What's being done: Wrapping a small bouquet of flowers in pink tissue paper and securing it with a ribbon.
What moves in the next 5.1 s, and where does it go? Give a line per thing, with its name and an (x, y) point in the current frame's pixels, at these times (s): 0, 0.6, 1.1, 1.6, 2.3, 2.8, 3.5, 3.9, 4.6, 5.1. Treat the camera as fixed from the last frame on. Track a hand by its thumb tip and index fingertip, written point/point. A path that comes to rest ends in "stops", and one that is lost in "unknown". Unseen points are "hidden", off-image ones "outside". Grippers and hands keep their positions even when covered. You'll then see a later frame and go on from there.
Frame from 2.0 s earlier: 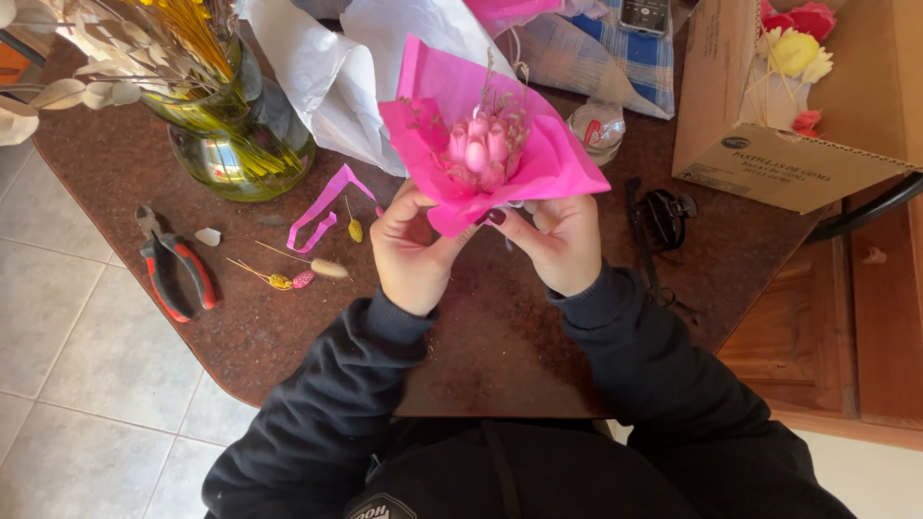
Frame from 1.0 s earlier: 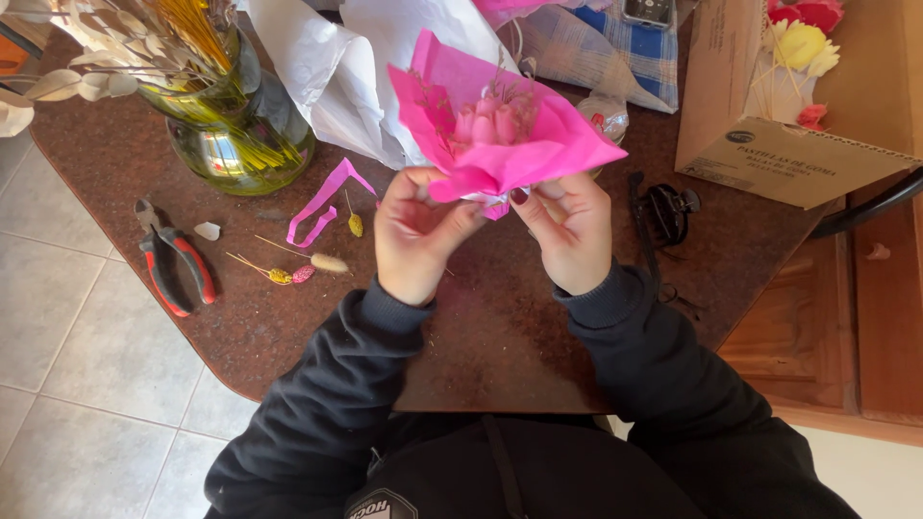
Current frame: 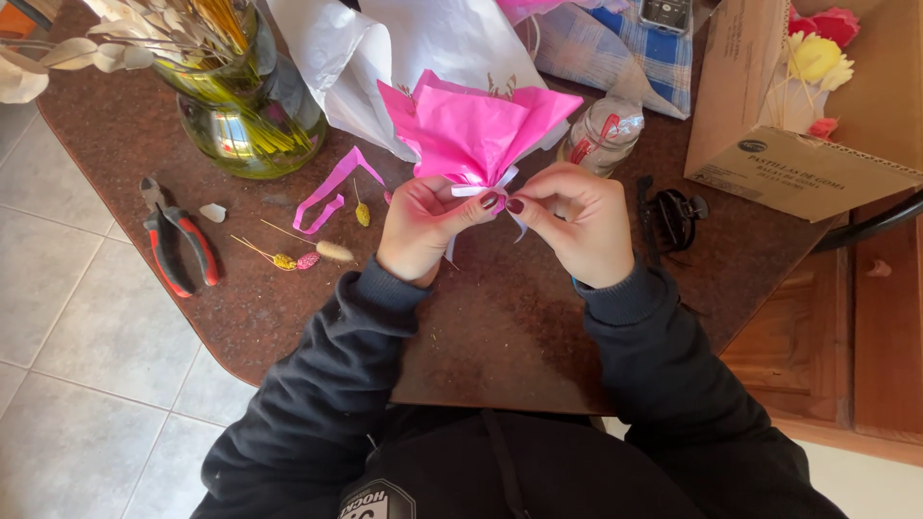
bouquet wrapped in pink tissue paper: (473, 137) (475, 138) (471, 139) (474, 139) (485, 134) (497, 145) (548, 116) (557, 115) (556, 116) (506, 129)
thin white ribbon: (486, 187) (489, 194) (486, 195) (491, 202) (498, 198) (495, 212) (523, 185) (527, 188) (527, 191) (506, 204)
left hand: (484, 201)/(485, 191) (491, 206)/(487, 187) (486, 204)/(487, 188) (484, 208)/(484, 194) (490, 211)/(488, 187) (503, 222)/(501, 188) (501, 202)/(501, 202) (498, 209)/(502, 205) (517, 213)/(500, 186) (495, 203)/(495, 183)
right hand: (518, 207)/(518, 201) (512, 206)/(515, 190) (509, 213)/(513, 206) (519, 224)/(522, 214) (532, 225)/(529, 196) (508, 219)/(538, 138) (542, 186)/(529, 171) (547, 187)/(534, 173) (539, 197)/(549, 146) (509, 214)/(523, 177)

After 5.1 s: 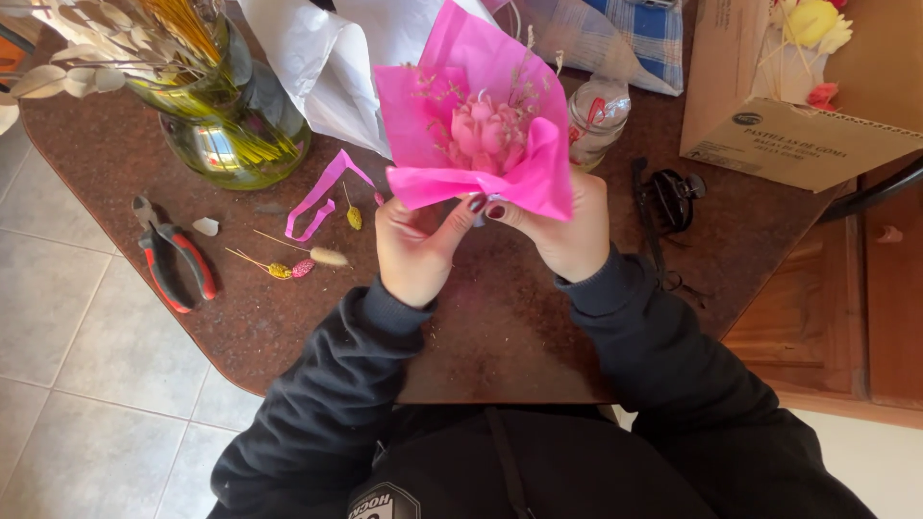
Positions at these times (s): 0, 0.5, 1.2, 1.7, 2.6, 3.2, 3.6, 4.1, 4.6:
bouquet wrapped in pink tissue paper: (480, 127) (478, 123) (492, 122) (472, 117) (419, 138) (476, 201) (484, 197) (522, 194) (531, 205)
thin white ribbon: (487, 203) (484, 195) (485, 196) (475, 186) (462, 194) (488, 249) (495, 248) (520, 255) (518, 264)
left hand: (475, 204)/(473, 184) (465, 193)/(460, 177) (464, 194)/(448, 173) (477, 201)/(434, 143) (449, 200)/(417, 146) (460, 251)/(465, 225) (478, 263)/(458, 231) (488, 273)/(467, 252) (490, 278)/(483, 262)
right hand: (492, 213)/(503, 174) (489, 207)/(499, 174) (515, 187)/(512, 166) (513, 186)/(510, 160) (563, 193)/(567, 168) (506, 235)/(491, 216) (514, 228)/(490, 213) (539, 232)/(499, 213) (537, 235)/(506, 200)

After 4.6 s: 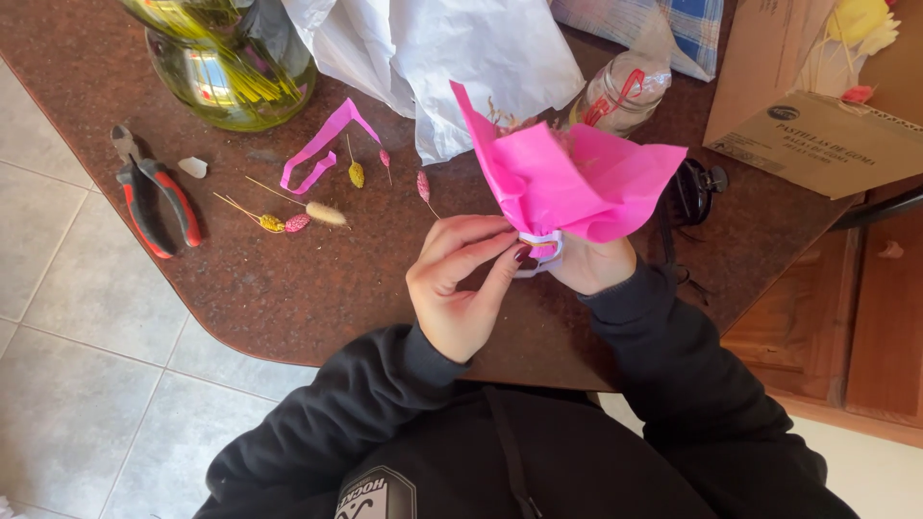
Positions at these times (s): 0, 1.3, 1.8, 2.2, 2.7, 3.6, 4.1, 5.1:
bouquet wrapped in pink tissue paper: (562, 179) (549, 172) (554, 154) (586, 151) (588, 164) (620, 115) (523, 159) (508, 166)
thin white ribbon: (541, 239) (517, 249) (527, 244) (533, 211) (534, 260) (577, 180) (512, 213) (510, 246)
tan rubber band: (537, 245) hidden hidden hidden hidden (533, 262) (405, 252) (391, 244)
left hand: (518, 250)/(515, 232) (504, 245)/(498, 221) (496, 238)/(503, 217) (508, 244)/(509, 219) (514, 252)/(517, 233) (508, 292)/(517, 275) (398, 215)/(405, 199) (435, 278)/(426, 227)
right hand: (566, 211)/(536, 170) (551, 213)/(546, 138) (548, 224)/(538, 159) (555, 213)/(525, 166) (545, 233)/(540, 144) (593, 178)/(563, 165) (534, 208)/(516, 198) (574, 225)/(572, 212)

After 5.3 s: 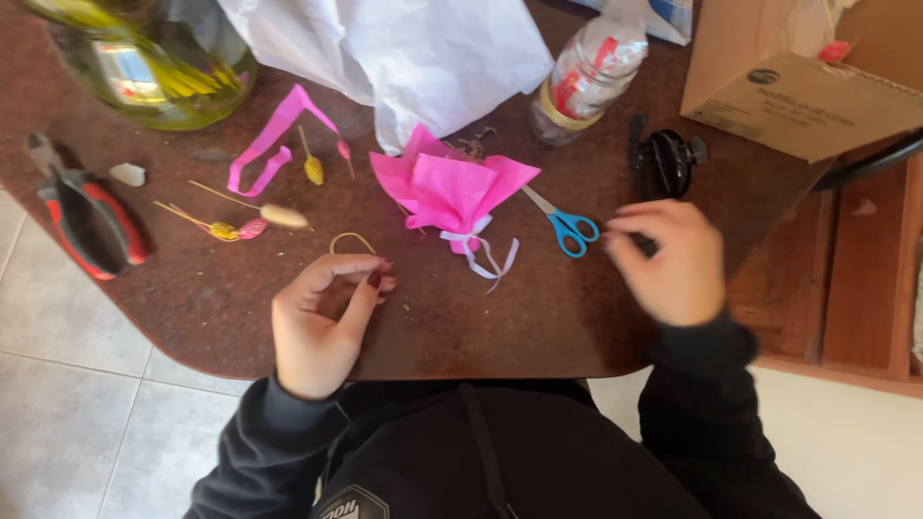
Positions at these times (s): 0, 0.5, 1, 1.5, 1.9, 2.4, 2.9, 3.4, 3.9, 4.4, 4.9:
bouquet wrapped in pink tissue paper: (450, 187) (450, 187) (450, 187) (450, 187) (450, 187) (450, 187) (450, 187) (441, 185) (466, 241) (465, 233) (465, 233)
thin white ribbon: (469, 239) (469, 239) (469, 239) (469, 239) (469, 239) (469, 239) (469, 239) (501, 264) (510, 252) (500, 251) (486, 259)
long black wick trimmer scissors: (636, 173) (653, 193) (645, 197) (674, 276) (624, 358) (545, 314) (634, 303) (617, 312) (610, 315) (622, 309) (604, 291)
left hand: (372, 285)/(376, 264) (407, 281)/(407, 275) (450, 278)/(470, 253) (497, 246)/(502, 239) (497, 249)/(503, 240) (535, 245)/(545, 238) (467, 267)/(470, 254) (489, 252)/(486, 226) (505, 199)/(504, 194) (487, 224)/(499, 218) (504, 238)/(514, 234)
right hand: (617, 227)/(620, 215) (637, 257)/(655, 238) (642, 251)/(656, 241) (705, 336)/(709, 324) (689, 424)/(652, 389) (601, 357)/(569, 374) (708, 357)/(632, 364) (689, 365)/(627, 374) (658, 369)/(610, 372) (657, 382)/(610, 382) (646, 369)/(609, 373)

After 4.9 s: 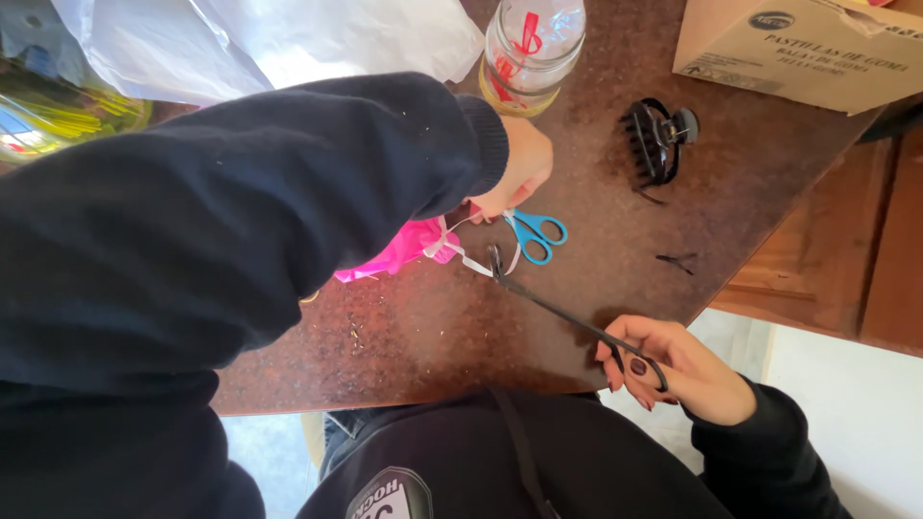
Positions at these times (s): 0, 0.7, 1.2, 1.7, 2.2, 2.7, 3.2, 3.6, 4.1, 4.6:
bouquet wrapped in pink tissue paper: (401, 249) (401, 273) (375, 303) (367, 286) (369, 285) (372, 285) (373, 281) stops
thin white ribbon: (454, 245) (466, 256) (469, 265) (439, 275) (437, 272) (437, 273) (440, 269) (441, 265) stops
long black wick trimmer scissors: (567, 317) (559, 317) (558, 326) (556, 329) (561, 330) (560, 337) (547, 327) (533, 313) stops
left hand: (479, 210)/(491, 203) (428, 233)/(442, 216) (452, 241)/(452, 233) (450, 253)/(462, 257) (453, 247)/(475, 254) (454, 256)/(462, 257) (456, 255)/(491, 257) (456, 244)/(491, 241) (454, 240)/(490, 235) (452, 242)/(491, 232)
right hand: (638, 369)/(602, 361) (626, 373)/(601, 361) (620, 380)/(602, 365) (621, 384)/(602, 367) (633, 378)/(604, 370) (637, 385)/(608, 378) (608, 371)/(585, 377) (597, 368)/(564, 366) (590, 366)/(559, 366) (585, 366)/(565, 369)

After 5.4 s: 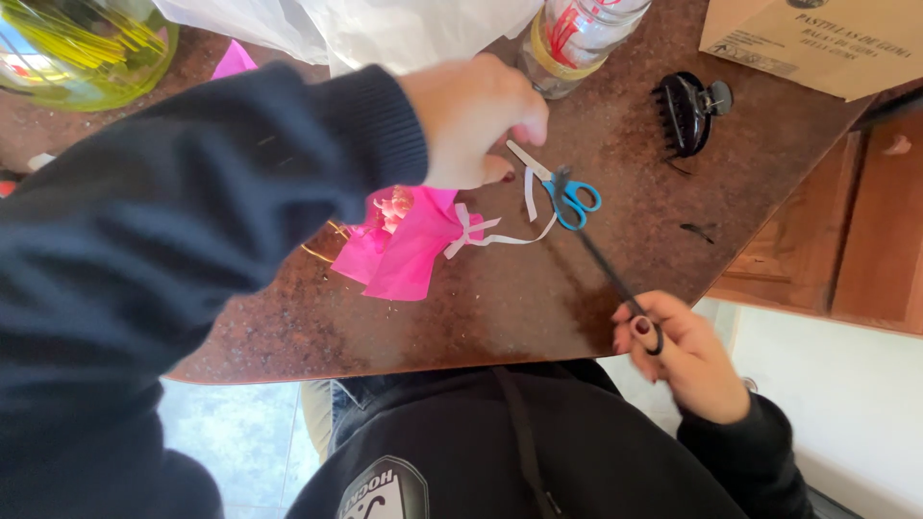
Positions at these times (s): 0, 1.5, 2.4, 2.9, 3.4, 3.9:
long black wick trimmer scissors: (603, 264) (644, 182) stops
left hand: (496, 175)/(526, 141) (473, 303)/(492, 272) (449, 329)/(476, 297) (469, 296)/(481, 266) (463, 301)/(483, 274) (470, 310)/(490, 278)
right hand: (639, 323)/(617, 323) (513, 303)/(514, 307) (471, 255)/(481, 242) (500, 270)/(501, 273) (663, 246)/(678, 221) (666, 248)/(678, 225)

